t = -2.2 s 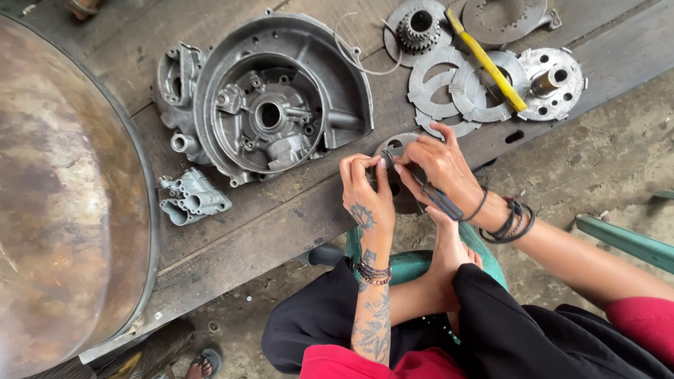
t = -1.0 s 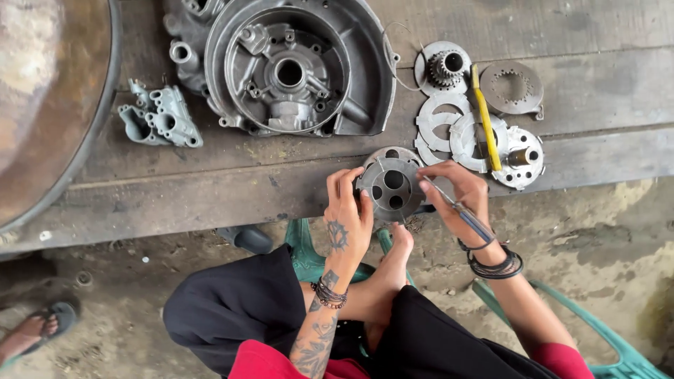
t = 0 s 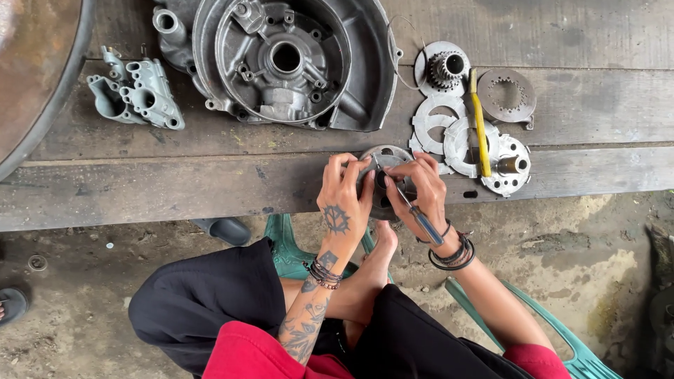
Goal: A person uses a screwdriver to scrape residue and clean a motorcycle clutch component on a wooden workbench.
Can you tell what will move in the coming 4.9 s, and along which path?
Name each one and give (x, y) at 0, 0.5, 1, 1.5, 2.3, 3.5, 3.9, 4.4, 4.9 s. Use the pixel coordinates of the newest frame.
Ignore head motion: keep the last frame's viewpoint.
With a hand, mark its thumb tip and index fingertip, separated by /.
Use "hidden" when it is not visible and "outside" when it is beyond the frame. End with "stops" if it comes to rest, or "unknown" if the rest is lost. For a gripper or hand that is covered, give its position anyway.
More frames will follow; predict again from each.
small screwdriver with dark blue handle: (411, 205) (411, 200) (413, 204) (413, 195) (413, 204) (410, 205) (410, 201) (415, 199) (440, 213)
left hand: (368, 167)/(366, 167) (368, 166)/(366, 167) (369, 166)/(367, 167) (368, 167)/(366, 166) (369, 169)/(367, 167) (368, 167)/(365, 167) (369, 166)/(366, 166) (368, 168)/(366, 166) (353, 178)/(356, 154)
right hand: (387, 174)/(386, 171) (386, 169)/(385, 168) (388, 175)/(388, 174) (388, 164)/(387, 165) (388, 173)/(390, 173) (388, 173)/(389, 174) (388, 170)/(389, 171) (394, 161)/(392, 162) (414, 176)/(417, 177)

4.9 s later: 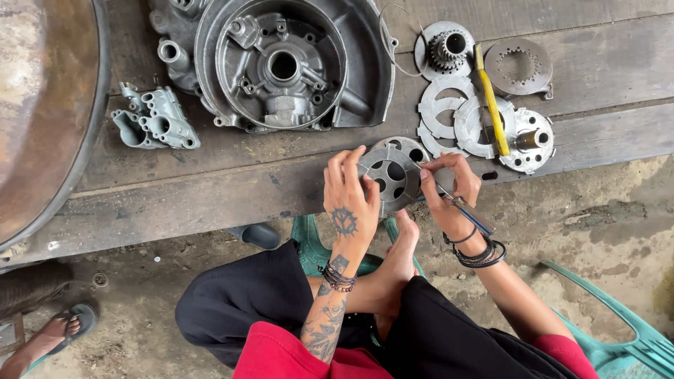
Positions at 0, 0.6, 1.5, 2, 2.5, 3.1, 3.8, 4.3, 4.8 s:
grey ring-shaped clutch plate with tabs: (386, 181) (391, 183) (388, 184) (391, 186) (389, 185) (381, 202) (380, 222) (406, 228) (420, 220)
small screwdriver with dark blue handle: (456, 201) (425, 197) (420, 192) (424, 217) (521, 242) (531, 232) (457, 135) (472, 135) (472, 135)
wire brush with yellow handle: (492, 101) (492, 101) (492, 101) (492, 101) (492, 101) (492, 101) (492, 101) (493, 90) (497, 219)
left hand: (363, 175)/(362, 152) (374, 167)/(377, 161) (374, 166)/(378, 160) (376, 167)/(378, 162) (373, 167)/(367, 151) (353, 192)/(361, 186) (325, 200)/(376, 177) (351, 207)/(411, 179) (373, 210)/(432, 189)
right hand: (425, 166)/(428, 167) (402, 174)/(403, 176) (400, 162)/(395, 164) (403, 172)/(399, 174) (474, 173)/(476, 175) (483, 165)/(487, 154) (430, 137)/(448, 141) (488, 103)/(494, 81) (483, 214)/(465, 201)

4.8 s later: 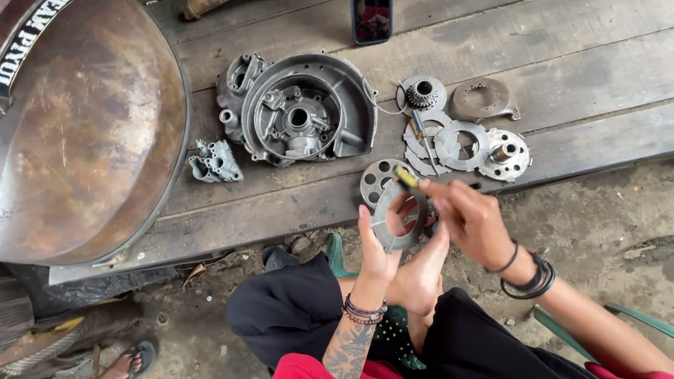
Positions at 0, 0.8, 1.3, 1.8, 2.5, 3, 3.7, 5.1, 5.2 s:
grey ring-shaped clutch plate with tabs: (399, 215) (409, 222) (408, 223) (405, 222) (379, 205) (376, 210) (413, 195) (415, 197) (420, 196)
wire brush with yellow handle: (442, 197) (453, 215) (454, 216) (438, 241) (438, 240) (457, 216) (463, 211) stops
left hand: (358, 207)/(409, 191) (366, 206)/(425, 190) (375, 214)/(422, 186) (373, 209)/(420, 191) (343, 205)/(369, 171) (336, 209)/(361, 172) (471, 281)/(480, 236) (448, 261)/(454, 229) (449, 258)/(454, 229)
right hand: (441, 200)/(423, 190) (452, 224)/(437, 211) (448, 224)/(432, 211) (436, 248)/(415, 235) (435, 244)/(426, 238) (448, 223)/(445, 206) (439, 210)/(446, 218) (441, 215)/(444, 220) (445, 213)/(450, 220)

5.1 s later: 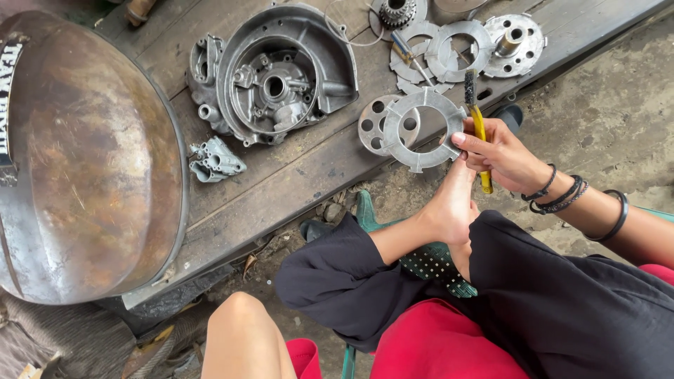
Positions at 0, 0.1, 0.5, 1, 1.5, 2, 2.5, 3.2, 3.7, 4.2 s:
grey ring-shaped clutch plate with tabs: (423, 130) (429, 127) (451, 113) (411, 180) (390, 198) (375, 200) (368, 203) (378, 203) stops
wire brush with yellow handle: (479, 131) (484, 128) (507, 122) (470, 172) (510, 113) (503, 119) (528, 111) (501, 121) (503, 110) (516, 131)
left hand: (477, 185)/(476, 149) (477, 181)/(477, 150) (491, 195)/(467, 145) (384, 188)/(404, 133) (366, 209)/(372, 156) (353, 211)/(352, 162) (349, 212)/(344, 166) (359, 213)/(356, 165) stops
right hand: (457, 139)/(462, 144) (460, 135)/(468, 141) (481, 127)/(502, 137) (437, 187)/(445, 192) (498, 98)/(510, 112) (497, 101)/(507, 119) (516, 97)/(516, 119) (485, 116)/(502, 133) (487, 103)/(500, 126) (517, 110)/(498, 127)

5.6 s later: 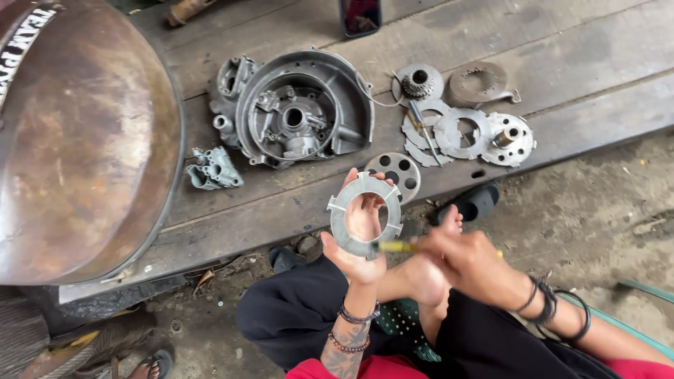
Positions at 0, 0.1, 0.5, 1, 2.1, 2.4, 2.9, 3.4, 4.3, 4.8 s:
grey ring-shaped clutch plate with tabs: (365, 216) (362, 217) (358, 230) (385, 238) (419, 261) (407, 263) (397, 260) (403, 264) (378, 248) (381, 259)
wire brush with yellow handle: (434, 249) (441, 243) (447, 177) (446, 153) (446, 229) (437, 230) (423, 269) (428, 291) (409, 286) (399, 280)
left hand: (319, 236)/(356, 169) (314, 238)/(353, 171) (312, 252)/(350, 180) (340, 252)/(389, 185) (372, 310)/(406, 200) (363, 311)/(396, 202) (356, 308)/(387, 205) (364, 318)/(399, 209) (325, 279)/(395, 201) (329, 280)/(390, 208)
right hand: (429, 252)/(416, 247) (433, 243)/(419, 239) (455, 185)/(442, 167) (397, 192)/(418, 176) (439, 239)/(416, 218) (430, 243)/(414, 221) (422, 264)/(388, 256) (428, 303)/(398, 285) (415, 290)/(388, 276) (405, 283)/(379, 270)

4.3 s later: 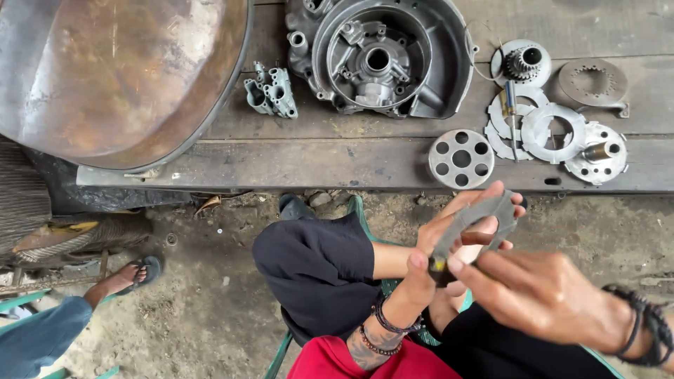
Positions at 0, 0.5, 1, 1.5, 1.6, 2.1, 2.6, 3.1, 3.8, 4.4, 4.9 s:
grey ring-shaped clutch plate with tabs: (474, 232) (469, 244) (467, 242) (450, 224) (445, 221) (452, 228) (433, 244) (443, 246) (533, 277) (547, 299) (658, 336)
wire brush with yellow handle: (479, 279) (474, 271) (487, 263) (492, 274) (491, 285) (502, 274) (507, 272) (538, 274) outside outside outside
left hand: (415, 248)/(496, 188) (408, 249)/(489, 193) (424, 231)/(489, 190) (425, 272)/(431, 178) (434, 275)/(422, 178) (476, 308)/(414, 190) (407, 312)/(408, 197) (372, 286)/(431, 188) (559, 213)/(586, 228) (559, 209)/(607, 262) (627, 329)/(670, 297)
right hand: (482, 285)/(460, 263) (475, 275)/(459, 254) (496, 264)/(472, 243) (492, 278)/(466, 252) (488, 294)/(469, 268) (493, 278)/(472, 250) (500, 278)/(479, 255) (533, 283)/(514, 258) (632, 278)/(663, 256) outside outside

